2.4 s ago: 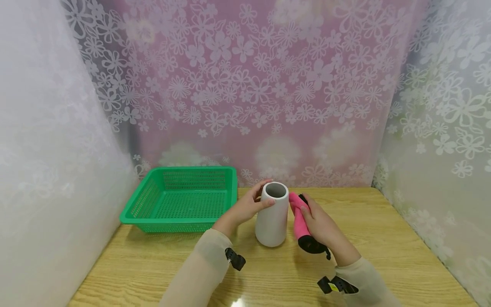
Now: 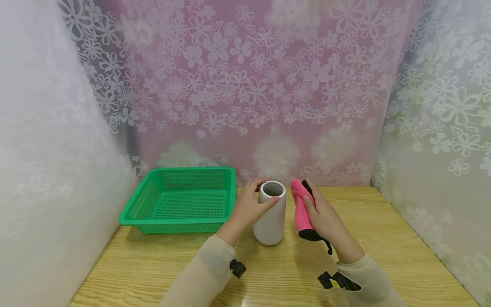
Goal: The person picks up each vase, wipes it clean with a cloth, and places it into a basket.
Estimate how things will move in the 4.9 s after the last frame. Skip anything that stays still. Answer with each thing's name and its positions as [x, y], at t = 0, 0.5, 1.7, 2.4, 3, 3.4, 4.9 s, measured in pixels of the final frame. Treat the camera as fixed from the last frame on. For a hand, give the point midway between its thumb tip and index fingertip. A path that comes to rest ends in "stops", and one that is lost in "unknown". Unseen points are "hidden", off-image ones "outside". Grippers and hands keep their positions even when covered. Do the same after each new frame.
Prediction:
pink cloth with black trim: [304, 211] [300, 206] [287, 200] [284, 200] [286, 205] [286, 213] [288, 236]
right hand: [310, 186] [308, 182] [295, 183] [293, 183] [296, 185] [294, 190] [292, 209]

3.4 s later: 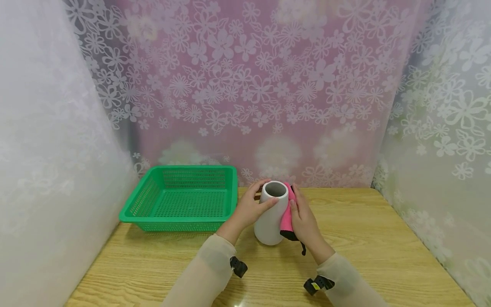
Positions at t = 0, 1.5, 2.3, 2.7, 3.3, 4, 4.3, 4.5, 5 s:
pink cloth with black trim: [288, 213] [289, 236] [301, 225] [303, 216] [299, 206] [290, 202] [287, 202] [286, 203] [286, 206]
right hand: [296, 191] [293, 210] [305, 199] [309, 189] [307, 181] [300, 184] stops

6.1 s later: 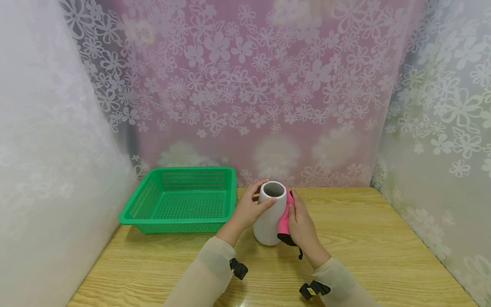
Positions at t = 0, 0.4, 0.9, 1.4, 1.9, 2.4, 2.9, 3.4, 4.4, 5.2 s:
pink cloth with black trim: [286, 219] [286, 228] [286, 234] [287, 238] [293, 233] [297, 223] [298, 212] [294, 203] [283, 200] [284, 203]
right hand: [295, 196] [294, 201] [293, 208] [293, 212] [298, 208] [305, 196] [306, 186] [303, 179] [292, 185] [295, 185]

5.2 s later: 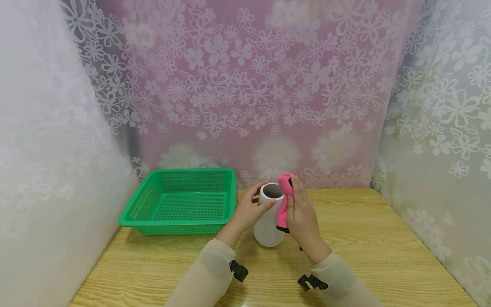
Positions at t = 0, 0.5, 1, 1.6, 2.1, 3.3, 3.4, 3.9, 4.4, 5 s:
pink cloth with black trim: [284, 204] [285, 207] [287, 214] [286, 226] [286, 232] [290, 237] [290, 237] [292, 236] [296, 228] [298, 218]
right hand: [294, 186] [296, 187] [295, 193] [293, 202] [293, 206] [293, 212] [293, 212] [297, 211] [302, 204] [306, 195]

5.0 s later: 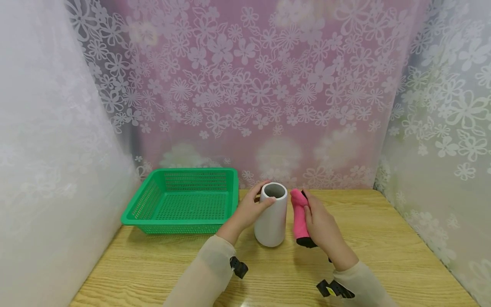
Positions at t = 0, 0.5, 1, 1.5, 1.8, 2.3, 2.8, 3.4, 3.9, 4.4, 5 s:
pink cloth with black trim: [301, 219] [301, 215] [303, 210] [302, 207] [300, 205] [294, 202] [289, 202] [287, 202] [288, 206] [289, 214] [289, 226]
right hand: [309, 196] [310, 193] [314, 191] [313, 189] [311, 187] [302, 185] [297, 186] [294, 186] [298, 187] [296, 192] [293, 199]

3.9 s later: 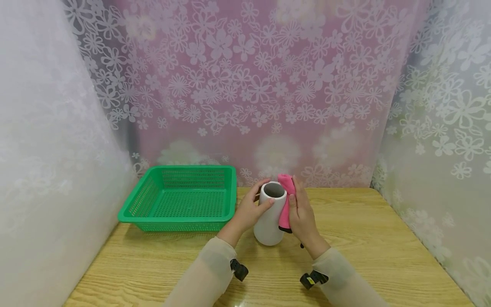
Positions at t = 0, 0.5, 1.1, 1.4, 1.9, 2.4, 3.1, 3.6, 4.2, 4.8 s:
pink cloth with black trim: [286, 205] [287, 213] [287, 224] [287, 230] [287, 234] [290, 233] [295, 222] [299, 211] [298, 202] [291, 202]
right hand: [296, 185] [294, 190] [292, 197] [291, 202] [291, 207] [293, 207] [304, 198] [310, 189] [309, 182] [300, 185]

